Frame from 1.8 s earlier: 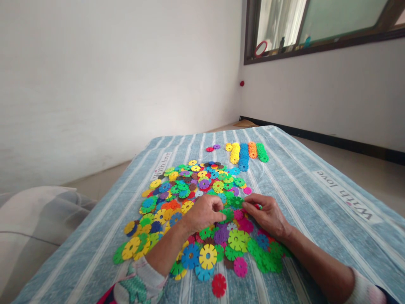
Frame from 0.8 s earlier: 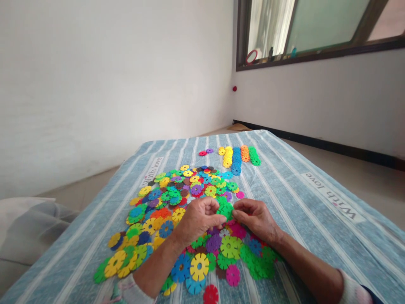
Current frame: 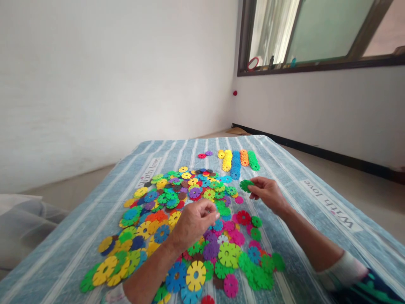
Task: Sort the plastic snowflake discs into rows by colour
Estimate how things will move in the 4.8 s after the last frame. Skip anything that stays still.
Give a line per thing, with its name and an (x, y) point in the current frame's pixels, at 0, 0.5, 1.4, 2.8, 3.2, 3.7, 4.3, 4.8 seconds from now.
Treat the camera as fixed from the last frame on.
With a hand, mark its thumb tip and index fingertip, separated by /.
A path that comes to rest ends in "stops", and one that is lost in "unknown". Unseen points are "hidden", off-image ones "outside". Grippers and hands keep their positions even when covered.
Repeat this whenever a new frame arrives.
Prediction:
small stack of green snowflake discs: (246, 186) (256, 168) (255, 167) (256, 170) stops
left hand: (219, 215)/(216, 217) (213, 212)/(211, 218) (214, 217)/(212, 224) (211, 215)/(208, 222) (198, 203)/(196, 209) (194, 207)/(191, 213) (204, 212)/(203, 210) (204, 208)/(206, 208)
right hand: (247, 187)/(247, 187) (257, 169)/(256, 165) (255, 170)/(257, 165) (254, 173)/(258, 167) (255, 174)/(260, 168) (251, 187)/(251, 185) (241, 199)/(238, 202) (235, 201)/(233, 203)

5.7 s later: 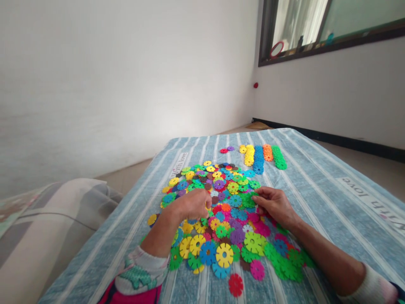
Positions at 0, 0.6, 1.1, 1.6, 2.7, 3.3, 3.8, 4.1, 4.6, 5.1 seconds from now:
small stack of green snowflake discs: (249, 200) (249, 200) (244, 205) (245, 200) (261, 183) (261, 182) (262, 182) (262, 181) (263, 182) (282, 169)
green snowflake disc: hidden hidden (224, 201) (243, 198) hidden hidden hidden hidden hidden hidden
green snowflake disc: hidden hidden hidden hidden hidden hidden hidden (246, 176) (258, 182) hidden
left hand: (202, 215)/(209, 217) (203, 219)/(206, 219) (220, 202)/(218, 202) (241, 205)/(239, 204) (235, 177)/(234, 179) (235, 177)/(234, 176) (232, 171)/(233, 175) (245, 173)/(246, 178) (258, 183)/(261, 187) (240, 185)/(240, 188)
right hand: (251, 197)/(252, 198) (251, 198)/(253, 198) (245, 206)/(247, 208) (244, 206)/(245, 205) (262, 185)/(263, 185) (262, 185)/(263, 185) (262, 185)/(263, 185) (263, 183)/(262, 183) (261, 184)/(261, 184) (280, 169)/(281, 169)

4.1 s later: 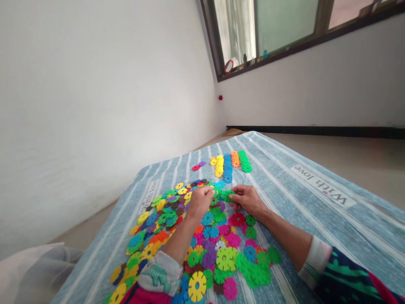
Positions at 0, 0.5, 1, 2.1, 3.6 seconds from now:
small stack of green snowflake discs: (226, 196) (227, 197) (247, 176) (248, 171) (245, 174)
green snowflake disc: (215, 193) (225, 196) hidden hidden hidden
left hand: (213, 191)/(216, 195) (225, 198)/(230, 200) (208, 205)/(211, 208) (201, 209)/(203, 212) (205, 212)/(210, 215)
right hand: (229, 196)/(230, 196) (228, 198)/(229, 197) (246, 176)/(248, 175) (248, 172)/(250, 166) (224, 200)/(228, 198)

